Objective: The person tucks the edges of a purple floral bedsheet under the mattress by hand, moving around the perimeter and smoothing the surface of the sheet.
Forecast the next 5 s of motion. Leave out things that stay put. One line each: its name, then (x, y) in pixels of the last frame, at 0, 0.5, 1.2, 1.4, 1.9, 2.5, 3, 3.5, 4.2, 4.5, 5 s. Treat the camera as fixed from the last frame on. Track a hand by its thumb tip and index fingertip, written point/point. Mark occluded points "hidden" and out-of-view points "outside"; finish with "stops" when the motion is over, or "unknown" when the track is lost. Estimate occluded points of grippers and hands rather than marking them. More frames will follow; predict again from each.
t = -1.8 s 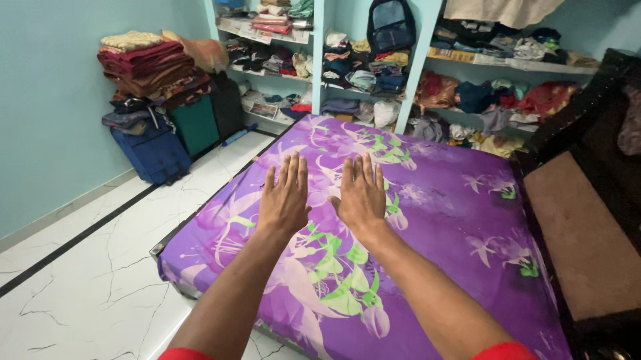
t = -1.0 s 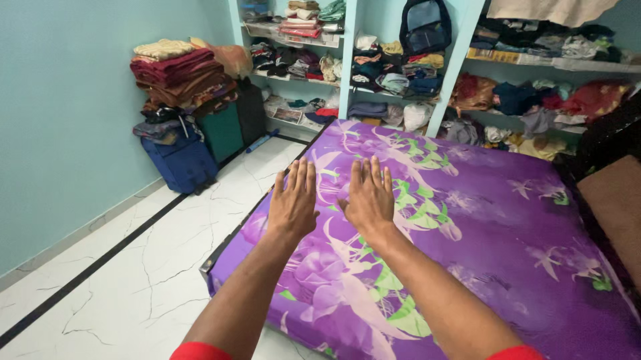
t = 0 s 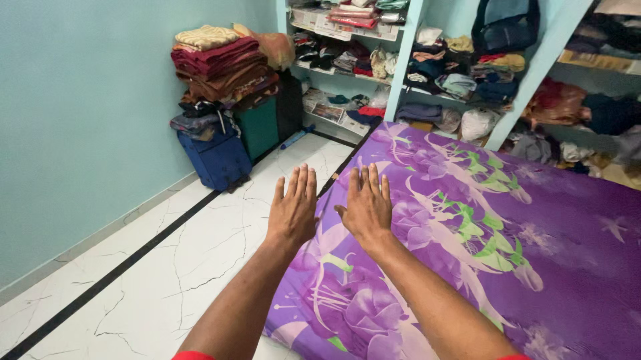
purple floral bedsheet: (471, 240) (471, 240) (471, 240) (471, 240) (471, 240) (471, 240) (395, 213) (395, 222) (404, 207) (521, 245) (521, 245)
left hand: (316, 219)/(309, 170) (300, 203)/(295, 157) (291, 188)/(293, 145) (291, 188)/(294, 145) (297, 187)/(298, 146) (295, 205)/(300, 179) (293, 284)/(292, 263) (293, 287)/(291, 278) (300, 280)/(299, 275) (293, 229)/(300, 210) (306, 184)/(319, 158)
right hand: (336, 209)/(356, 169) (321, 192)/(340, 155) (309, 186)/(328, 153) (309, 186)/(329, 153) (308, 185)/(325, 152) (302, 210)/(315, 184) (305, 262)/(304, 248) (298, 271)/(299, 262) (298, 264)/(301, 264) (315, 233)/(322, 216) (310, 186)/(330, 165)

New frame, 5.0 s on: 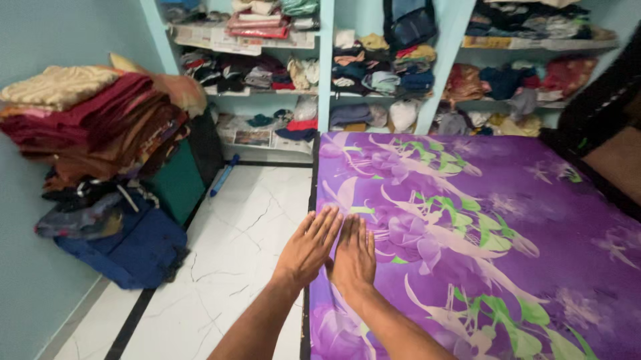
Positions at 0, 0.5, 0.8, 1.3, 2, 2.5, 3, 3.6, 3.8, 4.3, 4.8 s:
left hand: (325, 257)/(338, 215) (308, 231)/(327, 182) (319, 218)/(338, 167) (360, 181)/(378, 130) (377, 160)/(403, 112) (372, 153)/(398, 106) (369, 150)/(395, 105) (370, 156)/(396, 110) (367, 159)/(394, 111) (363, 162)/(391, 115) (362, 167)/(388, 123)
right hand: (328, 255)/(349, 217) (329, 231)/(367, 193) (342, 217)/(383, 180) (380, 180)/(424, 149) (390, 165)/(434, 137) (381, 161)/(423, 130) (374, 158)/(412, 128) (378, 163)/(414, 135) (372, 168)/(409, 140) (370, 166)/(404, 137) (367, 174)/(401, 151)

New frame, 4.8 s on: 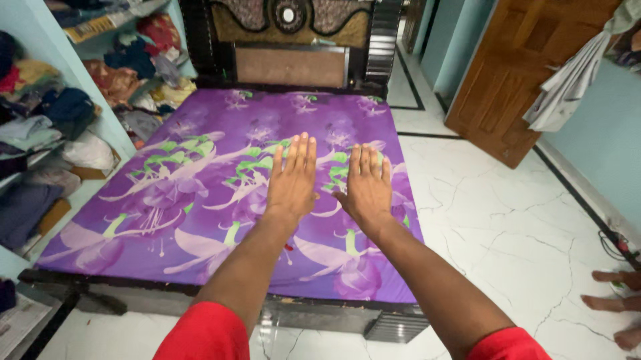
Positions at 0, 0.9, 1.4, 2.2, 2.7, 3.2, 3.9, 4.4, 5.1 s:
purple floral bedsheet: (252, 170) (243, 177) (251, 192) (254, 191) (253, 192) (253, 195) (258, 195) (266, 198) (324, 210)
left hand: (317, 195)/(311, 138) (278, 338)/(286, 316) (283, 351)/(288, 325) (290, 357)/(289, 338) (291, 356)/(293, 351) (282, 354)/(282, 347) (316, 359)/(318, 345) (319, 358)/(320, 347) (362, 350)/(365, 316)
right hand: (335, 193)/(358, 145) (296, 332)/(308, 305) (300, 353)/(303, 325) (299, 351)/(304, 337) (297, 347)/(301, 344) (308, 339)/(303, 338) (325, 354)/(325, 348) (327, 352)/(322, 348) (422, 336)/(430, 322)

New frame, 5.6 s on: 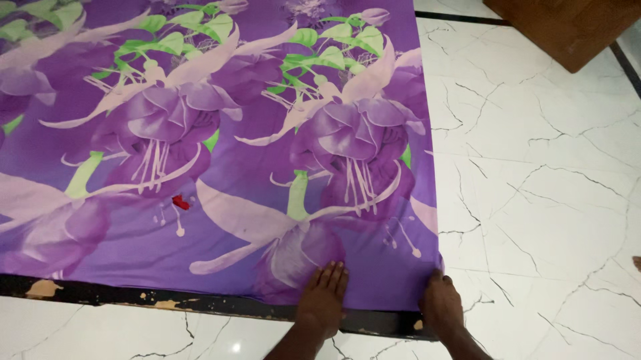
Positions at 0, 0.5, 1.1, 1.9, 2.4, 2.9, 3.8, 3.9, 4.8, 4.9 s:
purple floral bedsheet: (195, 100) (182, 82) outside stops
left hand: (344, 314)/(345, 270) (329, 326)/(347, 288) (269, 222)/(287, 149) unknown
right hand: (427, 295)/(437, 277) (425, 301)/(432, 290) (384, 214)/(386, 164) outside outside outside outside outside unknown

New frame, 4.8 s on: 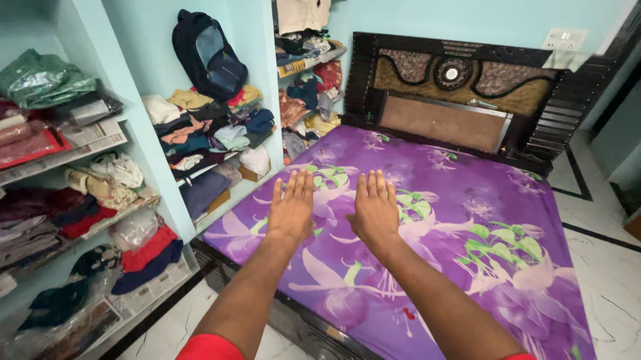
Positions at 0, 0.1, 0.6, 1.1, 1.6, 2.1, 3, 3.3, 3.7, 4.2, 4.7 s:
purple floral bedsheet: (406, 220) (406, 220) (406, 220) (406, 220) (406, 220) (406, 220) (333, 218) (331, 228) (335, 238) (330, 233) (326, 234)
left hand: (308, 220)/(307, 170) (302, 213)/(299, 165) (280, 178)/(279, 137) (262, 167)/(263, 128) (256, 167)/(259, 131) (241, 179)/(246, 145) (209, 275)/(205, 256) (214, 281)/(211, 269) (210, 285)/(212, 292) (211, 286)/(206, 287) (220, 265)/(220, 262)
right hand: (348, 217)/(364, 175) (340, 207)/(356, 166) (308, 174)/(323, 140) (285, 160)/(300, 132) (268, 163)/(288, 137) (256, 176)/(273, 150) (205, 265)/(221, 250) (205, 279)/(213, 258) (216, 269)/(219, 260) (213, 262)/(221, 252) (228, 265)/(228, 254)

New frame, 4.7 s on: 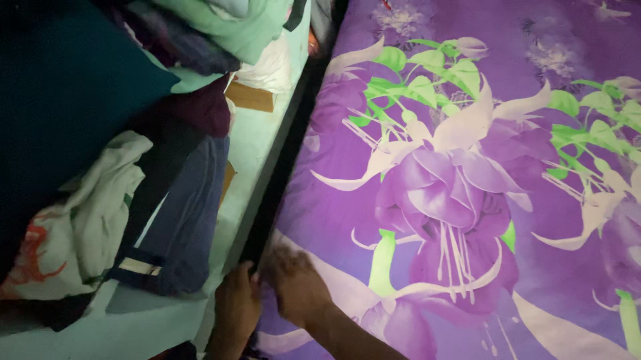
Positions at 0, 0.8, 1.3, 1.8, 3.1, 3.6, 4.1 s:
purple floral bedsheet: (481, 175) (461, 167) (427, 167) (427, 179) (440, 184) (470, 174) (493, 173)
left hand: (254, 277)/(248, 265) (238, 274)/(241, 278) (228, 324)/(233, 324) (201, 311)/(203, 304) (274, 315)/(272, 324) (320, 308)/(303, 272) (349, 299)/(328, 266)
right hand: (283, 293)/(268, 263) (237, 276)/(232, 269) (242, 291)/(241, 278) (236, 298)/(241, 284) (252, 288)/(279, 288) (348, 288)/(353, 254) (373, 312)/(384, 275)

